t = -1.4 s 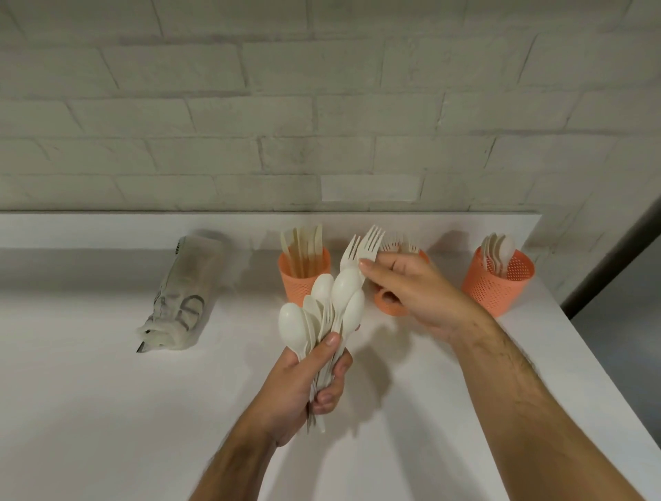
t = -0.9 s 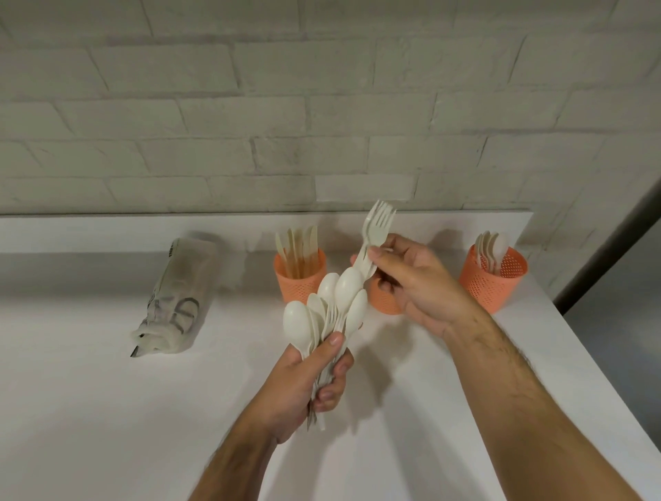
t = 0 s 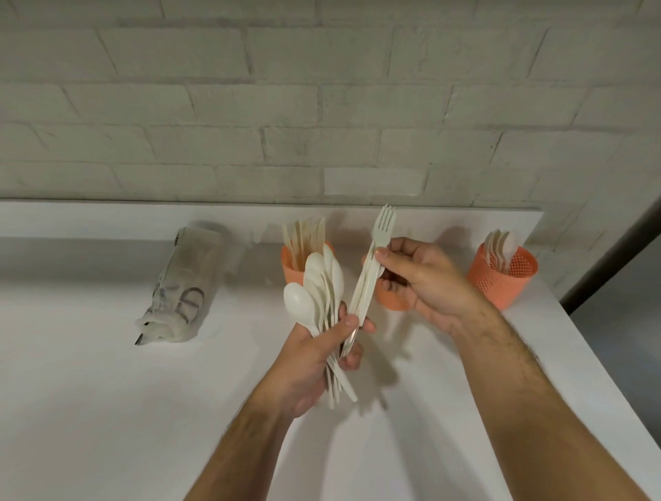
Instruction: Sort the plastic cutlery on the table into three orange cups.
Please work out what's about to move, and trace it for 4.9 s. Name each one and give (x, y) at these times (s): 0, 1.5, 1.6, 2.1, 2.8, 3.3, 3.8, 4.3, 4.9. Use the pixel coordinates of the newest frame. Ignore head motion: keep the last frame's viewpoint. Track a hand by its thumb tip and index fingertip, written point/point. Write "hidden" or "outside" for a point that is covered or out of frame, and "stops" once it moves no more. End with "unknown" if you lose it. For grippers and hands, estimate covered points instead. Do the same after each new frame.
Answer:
bunch of white plastic spoons and forks: (325, 324) (334, 326) (335, 327) (330, 324) (342, 327) (338, 326) (323, 321) (316, 318) (331, 330)
small bunch of white plastic forks: (369, 277) (397, 254) (397, 254) (397, 254) (397, 254) (397, 254) hidden hidden hidden
white plastic fork: hidden (357, 292) (360, 296) (429, 210) hidden hidden hidden hidden hidden
white plastic fork: hidden hidden hidden hidden (354, 291) (365, 301) (425, 209) (423, 257) (423, 257)
white plastic spoon: hidden hidden hidden hidden hidden (356, 283) (334, 295) (330, 295) (362, 318)
left hand: (362, 317)/(355, 311) (358, 317)/(363, 317) (359, 316)/(368, 322) (356, 317)/(348, 329) (361, 344)/(363, 335) (359, 317)/(364, 331) (337, 316)/(343, 327) (332, 307)/(337, 333) (353, 317)/(367, 334)
right hand: (374, 254)/(370, 254) (371, 294)/(363, 290) (367, 299)/(359, 296) (424, 219)/(430, 213) (357, 297)/(355, 307) (365, 296)/(361, 301) (420, 213)/(431, 205) (337, 293)/(338, 282) (366, 311)/(367, 294)

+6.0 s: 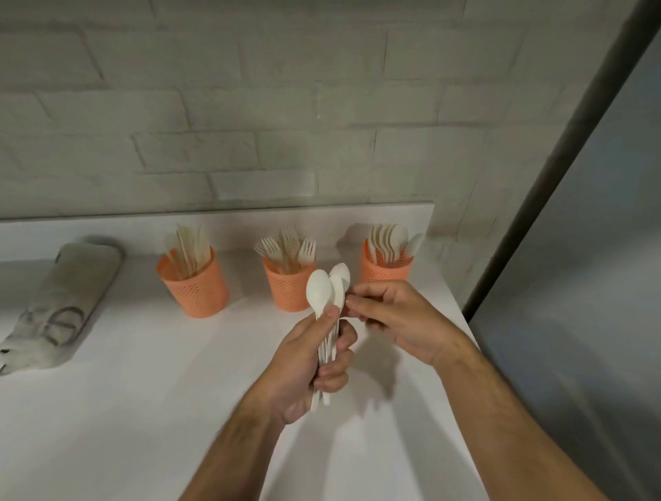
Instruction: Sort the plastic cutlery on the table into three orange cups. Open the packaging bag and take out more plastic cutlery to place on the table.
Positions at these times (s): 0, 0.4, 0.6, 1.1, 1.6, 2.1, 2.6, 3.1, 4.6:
bunch of white plastic spoons and forks: (327, 326) (336, 328) (346, 321) (355, 316) (357, 309) (353, 321) (400, 220) (378, 249) hidden
left hand: (338, 303)/(356, 314) (341, 304)/(356, 310) (344, 295)/(364, 318) (357, 290)/(379, 280) (351, 297)/(357, 274) (355, 298)/(378, 282) (301, 364)/(306, 337) (281, 363)/(298, 348) (10, 356)/(23, 355)
right hand: (347, 300)/(336, 299) (357, 297)/(367, 302) (349, 309)/(362, 306) (355, 308)/(357, 320) (356, 315)/(352, 331) (349, 313)/(340, 317) (398, 211)/(401, 213) (391, 230)/(385, 220) (37, 260)/(75, 243)

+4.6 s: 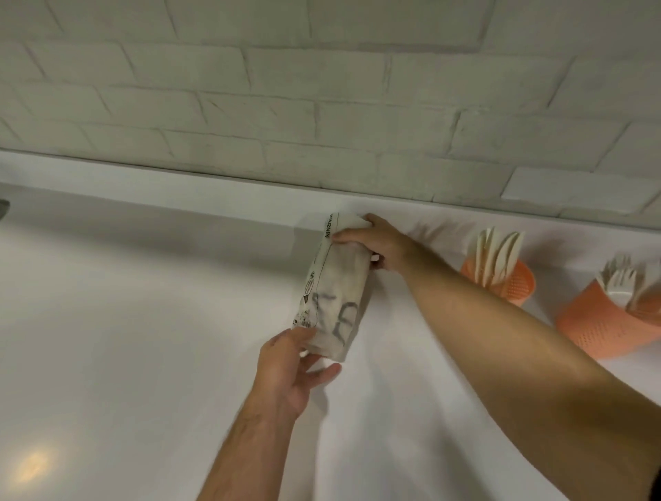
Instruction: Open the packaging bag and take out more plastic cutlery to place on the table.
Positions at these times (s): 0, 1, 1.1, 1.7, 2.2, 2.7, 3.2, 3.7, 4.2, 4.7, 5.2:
translucent zip bag with black lettering: (336, 286) outside outside outside outside outside outside outside hidden outside outside
left hand: (316, 334)/(321, 334) (538, 401)/(551, 400) (595, 398)/(613, 400) outside outside outside outside outside outside outside (608, 477)/(657, 459)
right hand: (328, 236)/(345, 221) outside outside outside outside outside outside outside outside outside outside

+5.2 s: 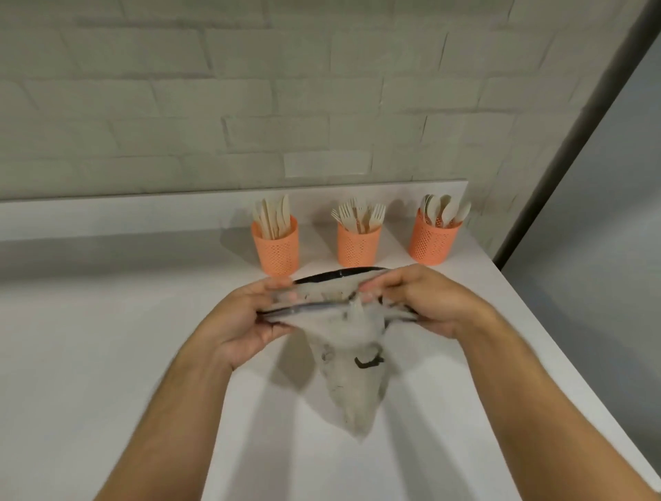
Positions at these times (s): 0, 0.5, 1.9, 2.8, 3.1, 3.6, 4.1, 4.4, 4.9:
translucent zip bag with black lettering: (346, 346) (319, 342) (262, 355) (234, 353) (244, 358) (225, 361) (210, 364) (219, 364) (234, 351)
handful of mixed white plastic cutlery: hidden hidden hidden (244, 337) (238, 344) (206, 361) (214, 316) (226, 333) (236, 326)
left hand: (287, 308)/(295, 285) (259, 329)/(252, 325) (240, 380)/(232, 307) (194, 382)/(184, 296) (202, 385)/(186, 304) (174, 393)/(161, 298) (160, 372)/(153, 288) (186, 366)/(183, 306) (185, 337)/(191, 279)
right hand: (382, 297)/(359, 293) (349, 289)/(371, 273) (252, 388)/(273, 376) (243, 367)/(245, 334) (245, 381)/(246, 364) (214, 380)/(205, 367) (198, 348)/(197, 329) (197, 373)/(200, 324) (223, 356)/(220, 329)

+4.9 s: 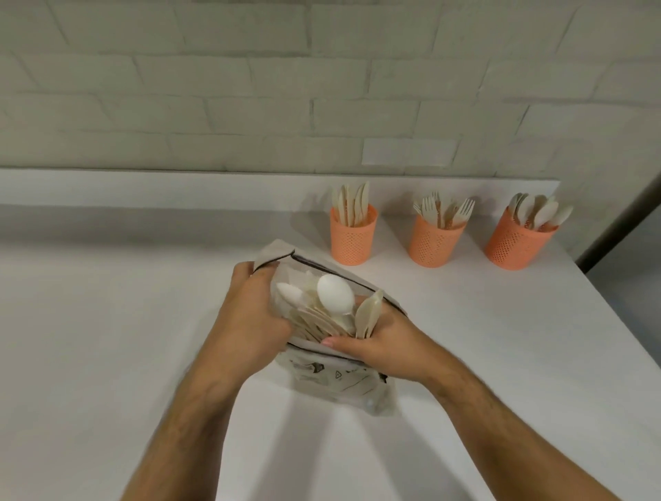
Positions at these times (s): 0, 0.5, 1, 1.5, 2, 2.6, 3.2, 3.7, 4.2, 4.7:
translucent zip bag with black lettering: (328, 336) (333, 319) (335, 318) (339, 318) (345, 353) (323, 338) (311, 340) (315, 342) (312, 343) (302, 341)
handful of mixed white plastic cutlery: (339, 312) (455, 296) (496, 335) (491, 348) stops
left hand: (284, 316)/(291, 259) (303, 321)/(285, 260) (314, 328)/(294, 257) (312, 333)/(300, 258) (294, 377)/(318, 288) (283, 361)/(303, 274) (266, 366)/(276, 274) (272, 362)/(296, 272) (272, 359)/(290, 277) (261, 352)/(277, 285)
right hand: (322, 340)/(317, 312) (424, 290)/(423, 291) (468, 330)/(479, 316) (509, 314)/(500, 298) (342, 363)/(339, 348) (313, 337)/(317, 330) (291, 336)/(304, 334) (280, 333)/(286, 334) (270, 323)/(272, 324) (278, 337)/(284, 344)

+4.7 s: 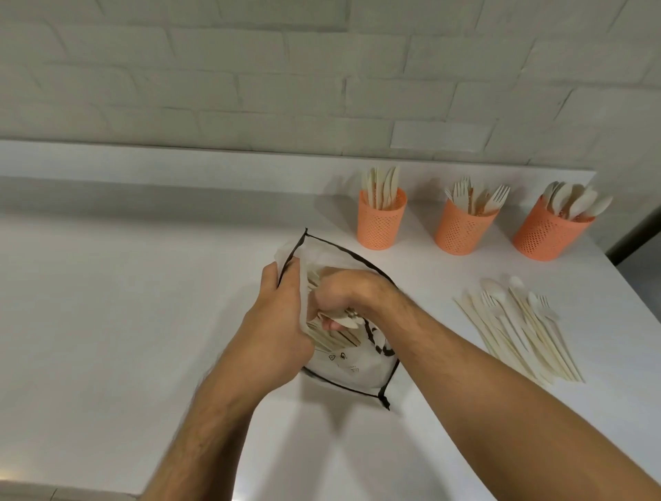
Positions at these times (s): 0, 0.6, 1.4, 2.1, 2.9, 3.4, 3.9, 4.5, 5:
translucent zip bag with black lettering: (341, 318) (321, 299) (337, 301) (353, 310) (351, 317) (356, 315) (357, 316) (347, 318) (334, 322)
handful of mixed white plastic cutlery: (339, 315) (444, 268) (477, 333) stops
left hand: (300, 327)/(316, 262) (271, 294)/(266, 228) (299, 303)/(299, 247) (311, 332)/(332, 251) (308, 338)/(335, 248) (308, 341)/(334, 248) (307, 343)/(336, 246) (300, 342)/(324, 250) (290, 339)/(301, 249)
right hand: (311, 315)/(318, 321) (437, 309)/(424, 307) (503, 316)/(510, 333) (349, 318)/(337, 319) (325, 319)/(341, 312) (336, 317)/(344, 303) (354, 317)/(353, 307) (296, 313)/(324, 313) (325, 326)/(317, 325)

